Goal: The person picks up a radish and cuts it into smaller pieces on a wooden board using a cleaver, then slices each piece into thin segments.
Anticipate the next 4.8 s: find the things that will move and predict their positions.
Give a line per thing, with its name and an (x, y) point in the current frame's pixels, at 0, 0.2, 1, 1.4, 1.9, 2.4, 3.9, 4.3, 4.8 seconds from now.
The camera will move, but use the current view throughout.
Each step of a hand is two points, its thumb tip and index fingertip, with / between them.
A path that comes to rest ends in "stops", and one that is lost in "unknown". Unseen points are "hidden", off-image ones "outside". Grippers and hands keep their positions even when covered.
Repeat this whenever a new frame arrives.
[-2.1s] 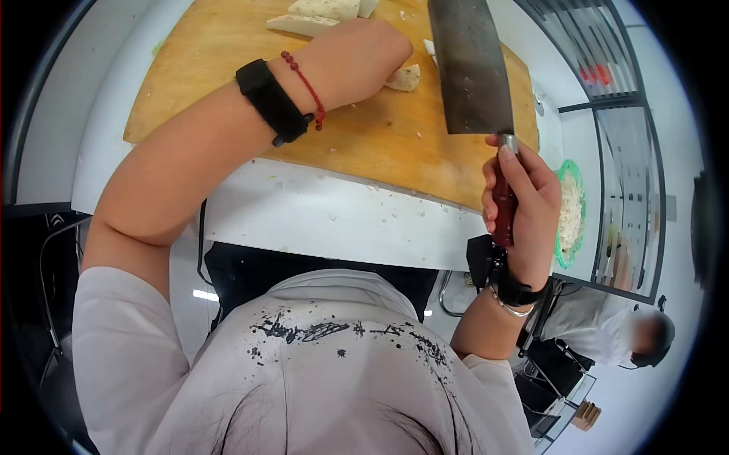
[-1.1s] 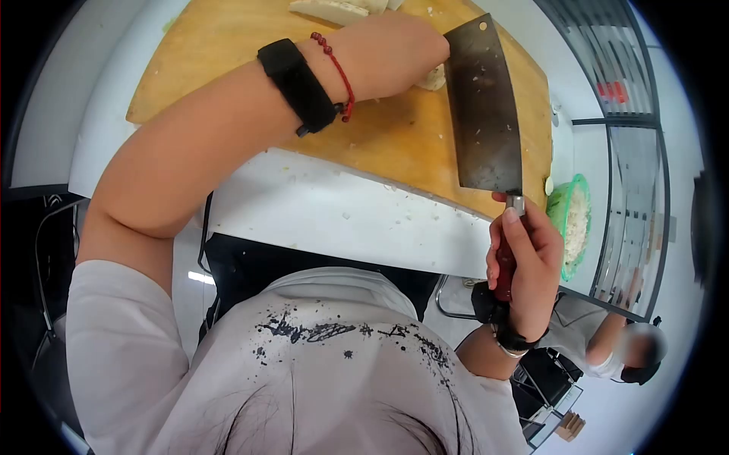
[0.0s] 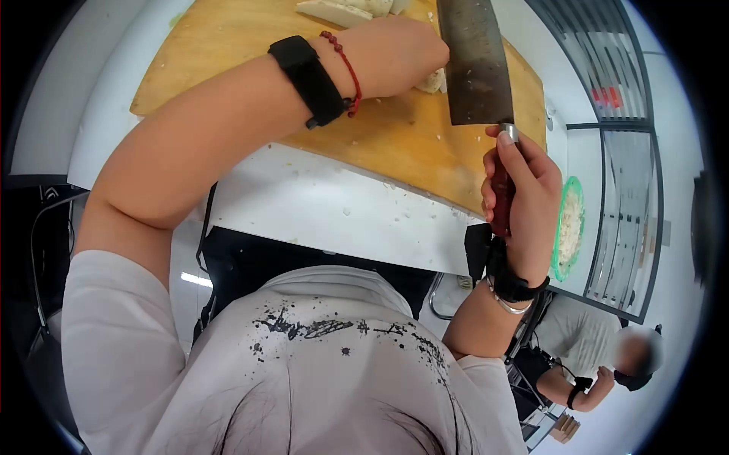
cleaver with red wooden handle: (478, 84) (475, 87) (465, 106) (481, 70) (473, 79) (472, 80) (470, 83) (470, 85) (457, 108)
right hand: (503, 133)/(484, 134) (503, 135)/(484, 136) (491, 149)/(480, 169) (502, 114)/(484, 118) (496, 121)/(476, 126) (496, 116)/(486, 140) (496, 125)/(477, 131) (493, 129)/(475, 135) (478, 153)/(463, 161)

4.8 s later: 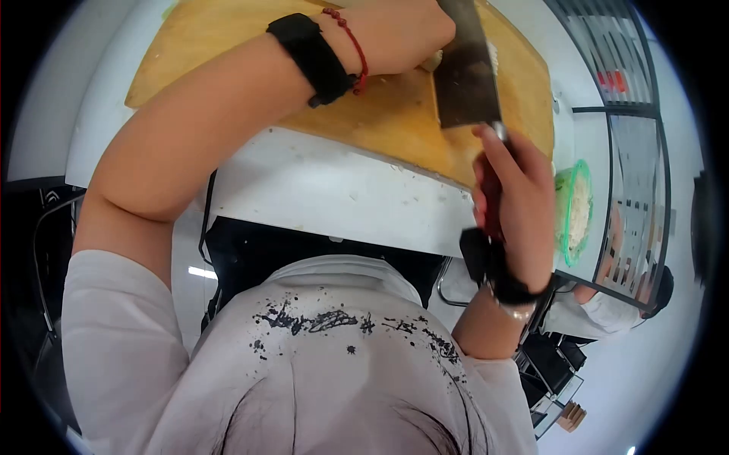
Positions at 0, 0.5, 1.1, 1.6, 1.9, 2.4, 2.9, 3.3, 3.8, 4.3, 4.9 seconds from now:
cleaver with red wooden handle: (466, 86) (478, 54) (472, 58) (474, 58) (473, 86) (481, 43) (473, 59) (463, 55) (472, 53) stops
left hand: (426, 48)/(419, 46) (420, 50)/(416, 44) (419, 53)/(417, 45) (413, 57)/(416, 45) (420, 47)/(416, 44) (419, 49)/(412, 45) (424, 46)/(416, 46) (421, 53)/(412, 50) (418, 52)/(409, 45) (426, 49)/(416, 46) (425, 48)/(416, 46)
right hand: (490, 132)/(474, 141) (504, 89)/(487, 107) (497, 87)/(489, 120) (503, 84)/(491, 119) (494, 131)/(476, 138) (503, 76)/(491, 105) (495, 95)/(489, 136) (484, 85)/(476, 115) (496, 81)/(487, 117) (502, 85)/(483, 101) (499, 84)/(484, 105)

